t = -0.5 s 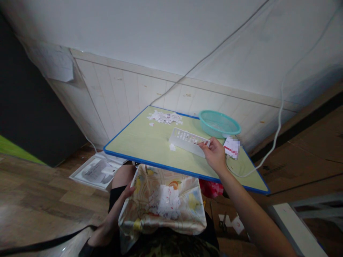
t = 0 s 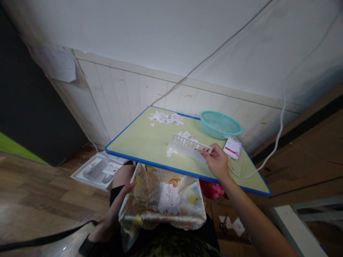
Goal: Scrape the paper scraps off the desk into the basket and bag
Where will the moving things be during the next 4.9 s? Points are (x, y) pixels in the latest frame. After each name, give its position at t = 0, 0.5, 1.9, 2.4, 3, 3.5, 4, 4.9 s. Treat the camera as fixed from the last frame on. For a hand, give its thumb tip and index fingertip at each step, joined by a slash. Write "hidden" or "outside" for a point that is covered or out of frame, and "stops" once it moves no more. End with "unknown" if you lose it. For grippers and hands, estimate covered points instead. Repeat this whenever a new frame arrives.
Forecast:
white slotted plastic scraper: (189, 146) (193, 149) (198, 147) (197, 148) (197, 150) (194, 160) (195, 165) (194, 145)
white paper scraps: (171, 151) (168, 160) (168, 160) (168, 160) (168, 160) (168, 160) (167, 162) (171, 148)
right hand: (201, 150)/(207, 155) (205, 152)/(211, 156) (209, 152)/(211, 151) (208, 152)/(211, 153) (209, 153)/(213, 157) (206, 163)/(212, 167) (210, 169)/(217, 173) (206, 151)/(212, 155)

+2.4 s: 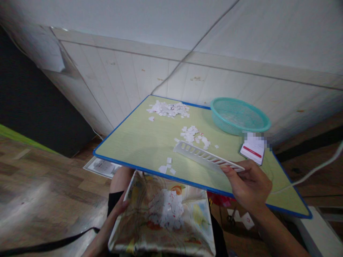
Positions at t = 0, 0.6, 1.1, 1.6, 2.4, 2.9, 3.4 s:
basket lined with fruit-print bag: (163, 214) (162, 223) (161, 226) (159, 229) (155, 229) stops
white slotted plastic scraper: (205, 158) (205, 164) (199, 182) (200, 192) (200, 157) (196, 165) (197, 192)
white paper scraps: (168, 167) (168, 167) (166, 168) (165, 172) (171, 152) (168, 158) (169, 201)
left hand: (130, 198)/(134, 197) (126, 205)/(135, 197) unknown
right hand: (221, 167)/(226, 168) (223, 172)/(230, 179) (219, 191)/(228, 198) (225, 205)/(237, 213) (218, 169)/(228, 174) (212, 175)/(220, 179) (222, 200)/(231, 206)

